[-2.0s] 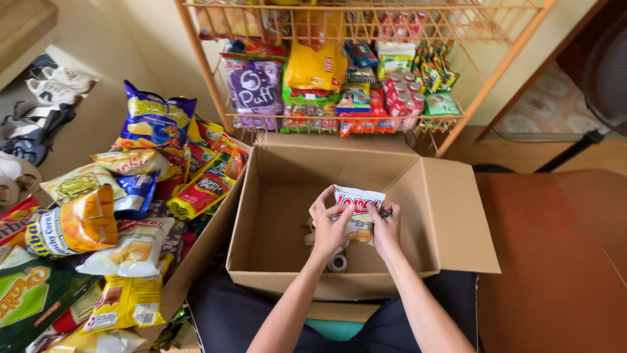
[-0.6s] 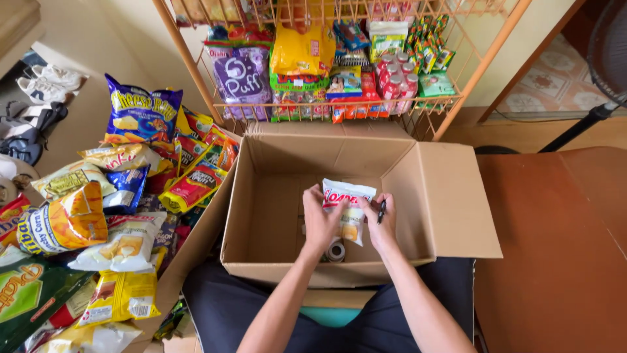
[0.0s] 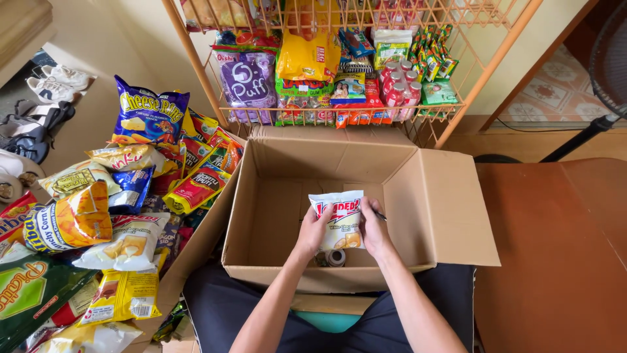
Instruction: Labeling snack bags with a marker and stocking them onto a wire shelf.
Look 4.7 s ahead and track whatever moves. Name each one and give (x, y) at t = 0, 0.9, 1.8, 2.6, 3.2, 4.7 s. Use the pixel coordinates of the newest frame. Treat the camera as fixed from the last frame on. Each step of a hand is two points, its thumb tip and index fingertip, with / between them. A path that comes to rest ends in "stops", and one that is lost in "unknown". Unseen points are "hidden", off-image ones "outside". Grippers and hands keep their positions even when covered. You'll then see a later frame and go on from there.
white Loaded snack bag: (338, 220) (329, 218) stops
black marker pen: (379, 214) (375, 228) (366, 218) (371, 229) (372, 222) (384, 219)
left hand: (330, 205)/(333, 205) (324, 205)/(315, 213) (320, 202)/(314, 211) stops
right hand: (360, 201)/(361, 204) (342, 202)/(347, 211) (341, 197)/(349, 216) (339, 199)/(348, 214) (344, 198)/(353, 219) (368, 193)/(361, 202)

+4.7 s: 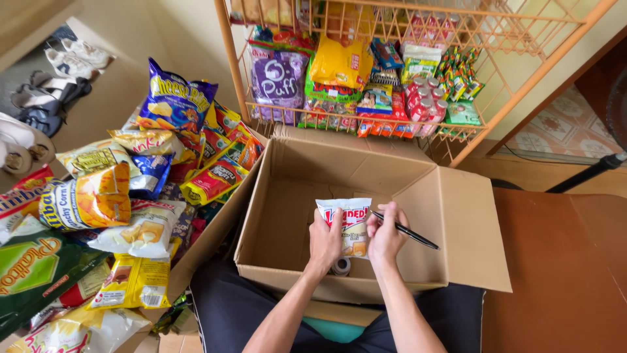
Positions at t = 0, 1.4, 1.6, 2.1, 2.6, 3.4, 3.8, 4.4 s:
white Loaded snack bag: (347, 225) outside outside outside outside outside outside outside
black marker pen: (406, 230) outside outside outside outside outside outside (435, 96)
left hand: (338, 209)/(332, 214) outside outside outside outside outside outside (364, 46)/(368, 34)
right hand: (391, 203)/(383, 212) outside outside outside outside outside outside (416, 95)/(405, 109)

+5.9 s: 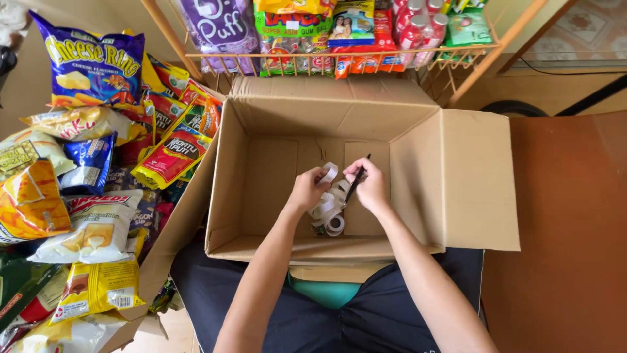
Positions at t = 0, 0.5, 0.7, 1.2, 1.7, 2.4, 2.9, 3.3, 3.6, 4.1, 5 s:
black marker pen: (357, 180) (351, 193) (349, 194) (358, 186) (338, 204) (250, 168) (59, 174) (31, 181) (127, 162) (366, 163) (376, 186)
Alibaba corn chips bag: (27, 204) (27, 204) (27, 204) (27, 204) (27, 204) (27, 204) (23, 202) (37, 192) (75, 143) (341, 139) (355, 161)
left hand: (330, 186)/(328, 173) (340, 194)/(340, 185) (337, 196)/(337, 186) (339, 178)/(338, 180) (326, 165)/(334, 171) (97, 164)/(52, 125) outside outside (26, 195)/outside (315, 163)/(306, 141) (351, 177)/(353, 168)
right hand: (347, 174)/(353, 172) (340, 185)/(349, 183) (339, 185)/(347, 183) (358, 178)/(360, 179) (339, 194)/(337, 193) (233, 153)/(238, 144) (19, 169)/(45, 154) (5, 184)/(24, 157) (90, 178)/(114, 146) (345, 159)/(359, 155) (356, 181)/(379, 178)

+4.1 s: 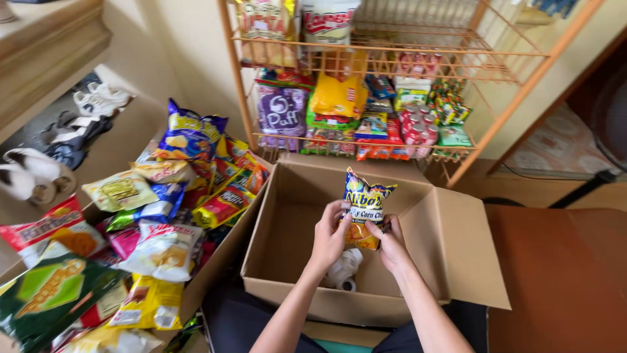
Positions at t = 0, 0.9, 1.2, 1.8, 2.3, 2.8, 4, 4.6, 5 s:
black marker pen: (385, 227) (392, 251) (388, 253) (391, 254) (394, 256) (395, 258) (407, 252) (408, 258) (402, 261)
Alibaba corn chips bag: (364, 210) (374, 232) (371, 234) (372, 229) (373, 233) (366, 247) (357, 246) stops
left hand: (349, 218)/(344, 202) (374, 236)/(375, 229) (378, 240)/(377, 232) (380, 236)/(377, 229) (375, 230)/(352, 217) (374, 242)/(357, 234) (359, 234)/(345, 241) stops
right hand: (369, 222)/(379, 221) (376, 245)/(394, 245) (375, 247)/(392, 246) (377, 246)/(395, 247) (378, 246)/(397, 247) (380, 245)/(394, 249) (405, 237)/(380, 234) (377, 233)/(381, 247) (373, 231)/(377, 243)

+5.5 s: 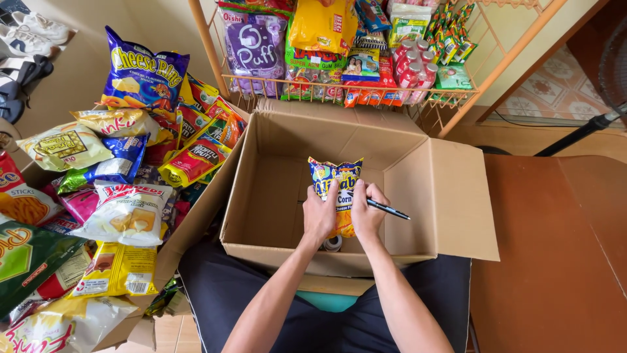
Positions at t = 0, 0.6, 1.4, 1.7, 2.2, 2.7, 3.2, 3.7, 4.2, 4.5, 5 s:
black marker pen: (387, 209) (382, 207) (387, 206) (384, 205) (388, 203) (386, 179) (417, 18) outside outside outside outside
Alibaba corn chips bag: (338, 195) (336, 194) (336, 194) (336, 193) (335, 194) (327, 161) (341, 27) outside outside outside outside
left hand: (336, 182)/(322, 191) (336, 181)/(322, 191) (335, 181)/(322, 191) (335, 180)/(322, 190) (333, 180)/(321, 190) (323, 149)/(309, 151) (314, 3)/(301, 14) outside outside outside outside
right hand: (360, 181)/(364, 203) (357, 181)/(362, 201) (358, 181)/(361, 202) (358, 180)/(362, 200) (366, 177)/(367, 197) (356, 165)/(367, 162) (367, 29)/(382, 22) outside outside outside outside

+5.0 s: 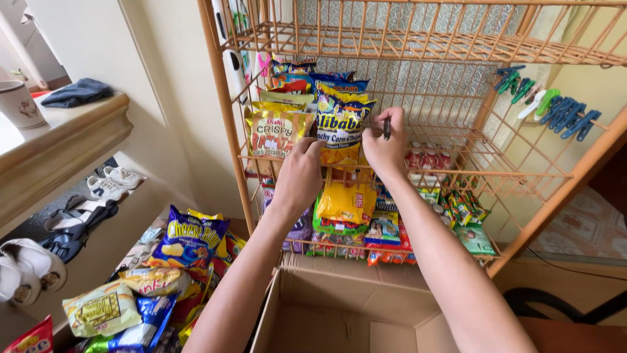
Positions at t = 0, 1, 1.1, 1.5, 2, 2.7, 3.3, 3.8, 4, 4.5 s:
black marker pen: (387, 127) outside outside outside outside outside outside outside outside outside
left hand: (314, 158)/(324, 140) outside outside outside outside outside outside/(347, 352) outside/(352, 348) outside/(362, 350) outside
right hand: (369, 127)/(381, 117) outside outside outside outside outside outside outside outside outside

